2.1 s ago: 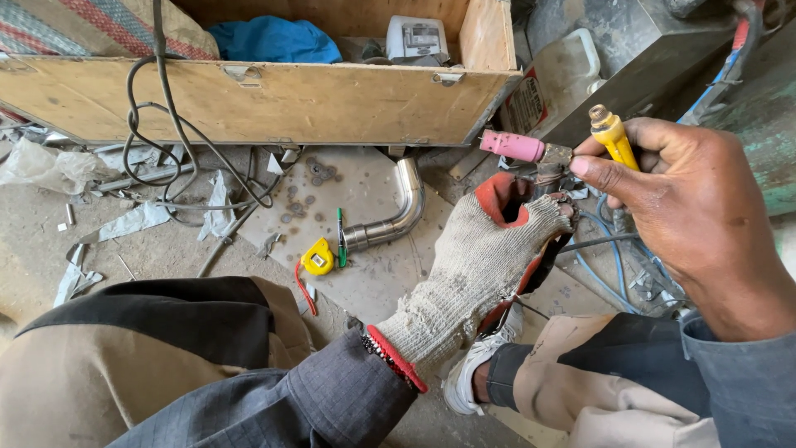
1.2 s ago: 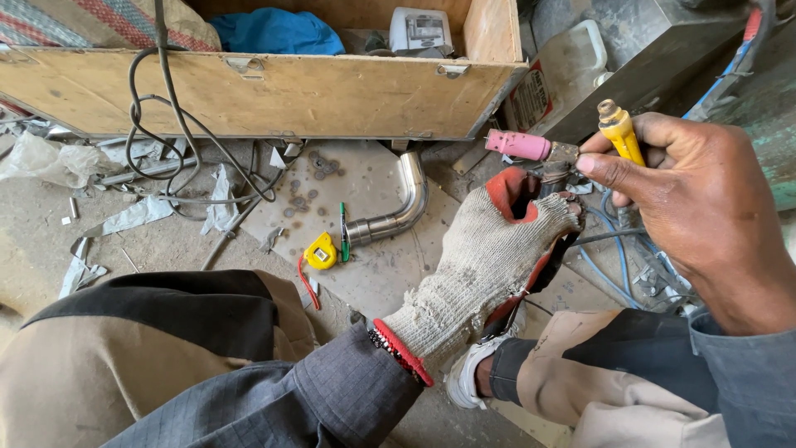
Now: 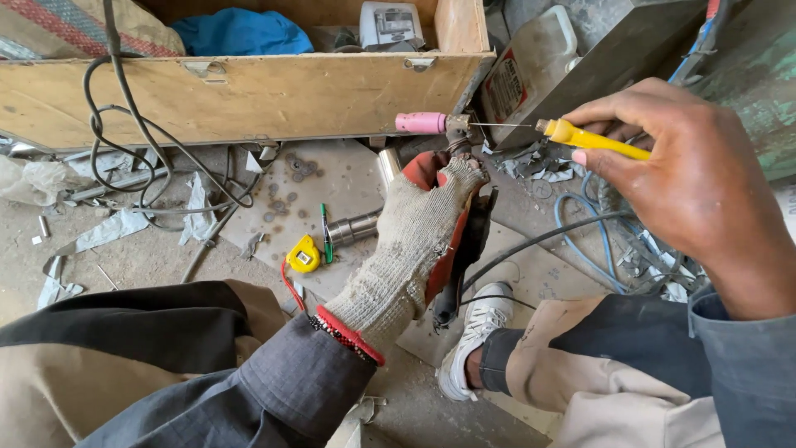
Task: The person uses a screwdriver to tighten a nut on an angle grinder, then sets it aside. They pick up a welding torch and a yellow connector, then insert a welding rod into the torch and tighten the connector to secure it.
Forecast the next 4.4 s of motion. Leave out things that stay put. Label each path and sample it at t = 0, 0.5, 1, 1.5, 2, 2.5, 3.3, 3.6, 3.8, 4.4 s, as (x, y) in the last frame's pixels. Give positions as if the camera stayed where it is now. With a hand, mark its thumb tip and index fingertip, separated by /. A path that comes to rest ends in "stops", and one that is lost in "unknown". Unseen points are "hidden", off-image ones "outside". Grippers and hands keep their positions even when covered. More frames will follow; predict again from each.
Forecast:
welding torch with pink nozzle and black handle: (459, 144) (470, 151) (487, 160) (491, 163) stops
long yellow connector cap: (599, 142) (599, 146) (567, 157) (571, 157) (576, 159) stops
left hand: (462, 168)/(472, 165) (468, 175)/(476, 179) (489, 182)/(488, 191) (503, 187)/(499, 194) (504, 187)/(497, 199) (507, 188)/(493, 202) (503, 184)/(494, 196) (503, 186)/(496, 195) (503, 184)/(487, 203) (503, 186)/(499, 193)
right hand: (574, 161)/(559, 124) (581, 166)/(571, 128) (547, 170)/(541, 136) (551, 157)/(544, 146) (547, 172)/(561, 142) (548, 171)/(550, 147) (547, 173)/(564, 148) (545, 175)/(557, 150) (543, 168)/(549, 149) (547, 180)/(568, 151)

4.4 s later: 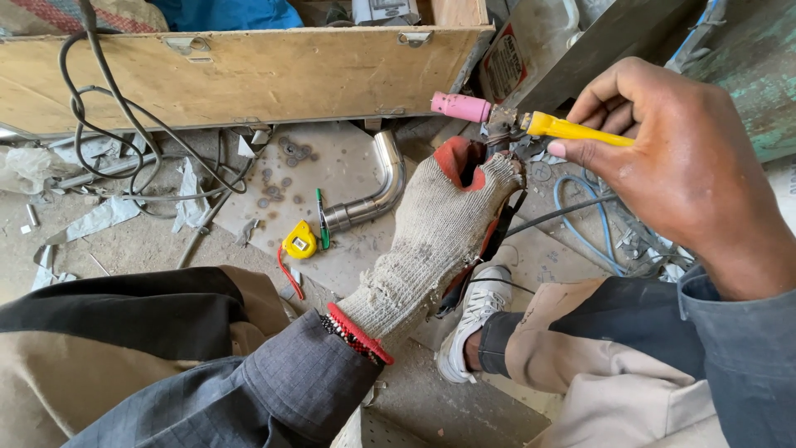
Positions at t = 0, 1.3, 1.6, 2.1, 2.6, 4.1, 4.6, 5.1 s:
welding torch with pink nozzle and black handle: (499, 136) (503, 137) (506, 137) (504, 139) (505, 138) (514, 150) (508, 148) (508, 153)
long yellow connector cap: (585, 134) (558, 132) (583, 141) (565, 134) (558, 130) (567, 152) (557, 155) (548, 154)
left hand: (507, 159)/(501, 167) (509, 163)/(485, 181) (515, 163)/(495, 181) (510, 166)/(495, 178) (515, 164)/(492, 184) (509, 181)/(501, 188) (485, 187)/(489, 173) (503, 176)/(499, 167)
right hand: (552, 153)/(575, 121) (553, 139)/(566, 137) (538, 163)/(566, 125) (555, 143)/(558, 132) (570, 128)/(569, 137) (568, 134)/(608, 189) (561, 141)/(554, 169) (555, 160)/(565, 180)

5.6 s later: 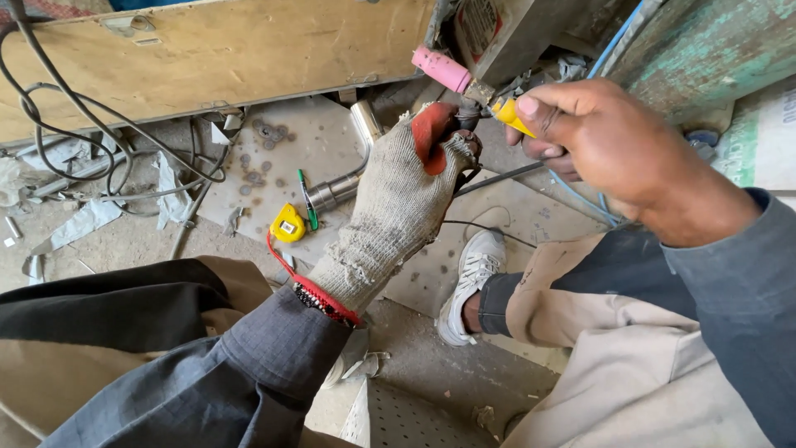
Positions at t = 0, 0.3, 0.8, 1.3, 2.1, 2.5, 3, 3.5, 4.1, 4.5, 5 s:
welding torch with pink nozzle and black handle: (470, 112) (423, 73) (386, 53) outside outside outside outside (479, 115) (456, 139) (456, 173) (447, 165)
long yellow connector cap: (515, 117) (519, 53) outside outside outside outside outside (486, 234) (372, 252) (377, 274) (352, 267)
left hand: (453, 141)/(464, 124) (430, 98)/(437, 76) (367, 31)/(360, 19) (407, 113)/(413, 112) (348, 52)/(346, 24) outside outside (450, 115)/(491, 123) (432, 131)/(479, 208) (420, 170)/(465, 179) (391, 234)/(445, 192)
right hand: (517, 101)/(502, 135) outside/(538, 42) (444, 143)/outside (505, 60)/outside (521, 73)/outside (454, 127)/outside outside outside (540, 36)/(508, 41) (561, 53)/(540, 59) (575, 50)/(545, 51)

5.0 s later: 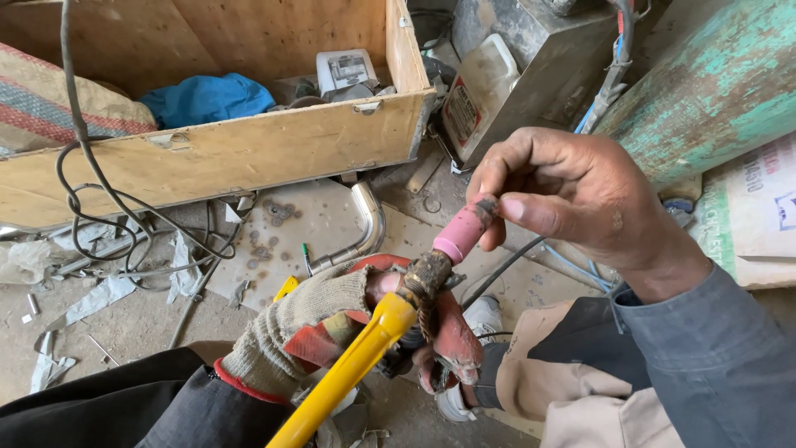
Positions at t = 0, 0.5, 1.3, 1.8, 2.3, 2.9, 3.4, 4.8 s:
welding torch with pink nozzle and black handle: (423, 281) (355, 175) (380, 182) (449, 126) (396, 165) (395, 123) (409, 123) (406, 121)
long yellow connector cap: (346, 371) (385, 81) (355, 68) outside (359, 43) (301, 27) (326, 34) (331, 35)
left hand: (378, 343)/(423, 301) (345, 177)/(349, 157) (351, 153)/(379, 157) (398, 179)/(399, 117) (455, 167)/(401, 50) (401, 80)/(266, 16) (389, 78)/(318, 20) (427, 71)/outside
right hand: (506, 209)/(490, 201) (406, 290)/(418, 157) (415, 254)/(401, 142) (464, 213)/(465, 148) (468, 190)/(452, 132) (461, 230)/(461, 206) (476, 209)/(475, 212) (474, 205)/(514, 179)

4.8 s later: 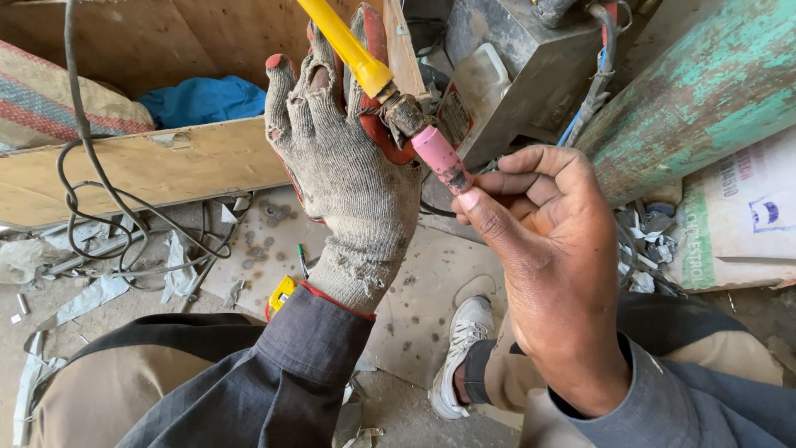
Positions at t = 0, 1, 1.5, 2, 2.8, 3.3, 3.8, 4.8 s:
welding torch with pink nozzle and black handle: (408, 119) (430, 127) (441, 132) (388, 145) (452, 142) (420, 177) (438, 159) (430, 125)
long yellow connector cap: (341, 40) (374, 49) (391, 53) (363, 36) (461, 34) (420, 65) (443, 52) (446, 31)
left hand: (428, 75)/(361, 8) (390, 106)/(360, 50) (403, 131)/(394, 81) (386, 93)/(424, 64) (295, 132)/(310, 119) (349, 159)/(368, 137) (283, 92)/(309, 113) (401, 167)/(418, 171)
right hand: (471, 195)/(507, 172) (431, 207)/(452, 152) (472, 176)/(442, 191) (433, 227)/(455, 144) (473, 211)/(492, 106) (451, 251)/(456, 137) (460, 234)/(480, 119) (446, 221)/(484, 127)

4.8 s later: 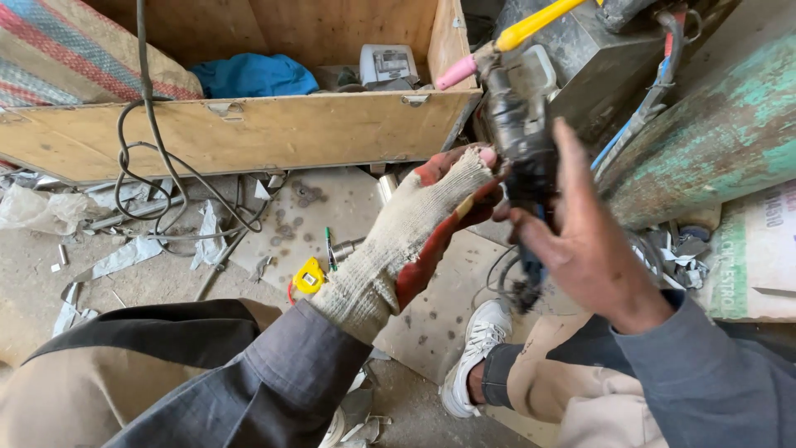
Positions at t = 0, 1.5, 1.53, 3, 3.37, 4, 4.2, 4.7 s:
welding torch with pink nozzle and black handle: (507, 112) (388, 280) (392, 277) (415, 212) (421, 235) (417, 251) (408, 240) (409, 236)
long yellow connector cap: (542, 17) (281, 329) (284, 322) (469, 267) (453, 245) (445, 252) (436, 242) (457, 239)
left hand: (480, 150)/(491, 157) (328, 320)/(396, 322) (327, 320)/(399, 320) (409, 230)/(406, 239) (423, 259)/(408, 257) (426, 268)/(407, 268) (412, 250)/(398, 258) (420, 255)/(404, 255)
right hand: (514, 209)/(561, 120) (476, 233)/(460, 235) (478, 234)/(463, 237) (477, 186)/(426, 251) (449, 253)/(457, 280) (447, 270)/(462, 279) (450, 242)/(453, 263) (445, 244)/(443, 231)

